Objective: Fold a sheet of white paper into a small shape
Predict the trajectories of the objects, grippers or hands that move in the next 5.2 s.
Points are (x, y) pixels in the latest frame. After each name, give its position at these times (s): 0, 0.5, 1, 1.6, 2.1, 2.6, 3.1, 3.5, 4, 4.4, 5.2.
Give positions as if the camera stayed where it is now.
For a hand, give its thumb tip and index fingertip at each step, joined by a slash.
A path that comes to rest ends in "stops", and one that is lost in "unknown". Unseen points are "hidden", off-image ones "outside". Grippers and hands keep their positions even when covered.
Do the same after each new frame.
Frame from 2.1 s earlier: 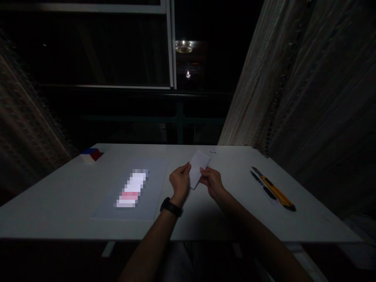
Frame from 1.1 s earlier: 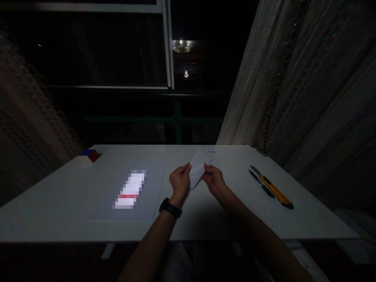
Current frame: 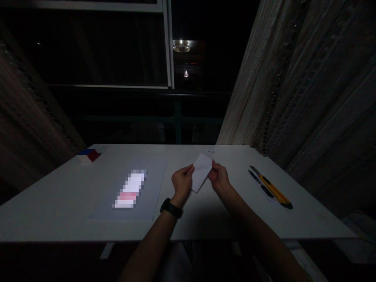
folded white paper: (201, 172) (198, 173) (198, 178) (200, 183) (205, 184) (205, 185) (204, 185) (204, 186) (204, 186) stops
left hand: (192, 168)/(192, 165) (190, 170)/(189, 168) (191, 175)/(191, 173) (201, 186)/(201, 175) (202, 191)/(204, 179) (203, 191)/(204, 180) (202, 187)/(201, 179) (204, 186)/(208, 178) (200, 184)/(203, 175) (201, 186)/(202, 176) unknown
right hand: (213, 162)/(215, 164) (204, 166)/(210, 162) (208, 170)/(210, 165) (202, 183)/(203, 171) (213, 176)/(213, 169) (210, 181)/(210, 182) (211, 181)/(212, 182) (210, 179)/(212, 181) (207, 178)/(209, 180) (205, 187)/(207, 189) (203, 204)/(205, 208)

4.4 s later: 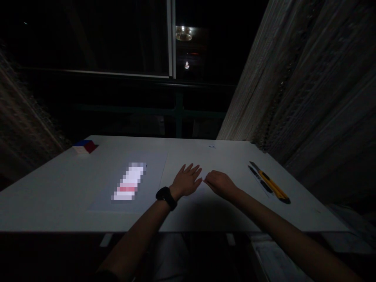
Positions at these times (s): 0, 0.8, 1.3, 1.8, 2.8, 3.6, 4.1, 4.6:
folded white paper: (202, 183) (202, 183) (201, 185) (203, 183) (200, 181) (197, 176) (196, 176) (191, 168)
right hand: (205, 182)/(207, 184) (202, 197)/(204, 201) (205, 189)/(207, 192) (203, 207)/(202, 210) (197, 173)/(200, 168) (198, 170)/(200, 172) (203, 173)/(203, 174) (211, 164)/(210, 165)

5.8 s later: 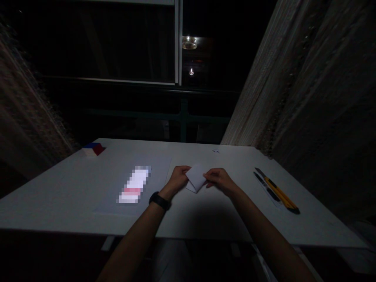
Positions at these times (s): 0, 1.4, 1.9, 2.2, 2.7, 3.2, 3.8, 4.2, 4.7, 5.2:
folded white paper: (196, 178) (198, 179) (201, 179) (202, 180) (203, 184) (203, 184) (203, 184) (203, 182) stops
right hand: (204, 176)/(205, 179) (202, 172)/(201, 169) (203, 171)/(203, 170) (205, 172)/(203, 169) (203, 173)/(203, 173) (203, 174)/(202, 173) (203, 174)/(202, 173) (203, 172)/(202, 172) (202, 172)/(202, 170) (206, 168)/(206, 173)

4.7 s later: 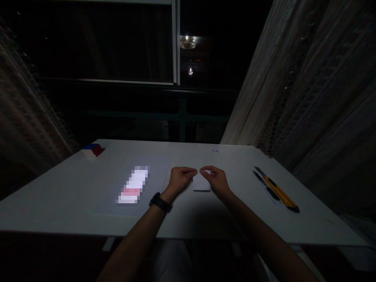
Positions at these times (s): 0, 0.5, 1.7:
right hand: (201, 172)/(201, 169) (206, 168)/(205, 173) (203, 171)/(205, 178)

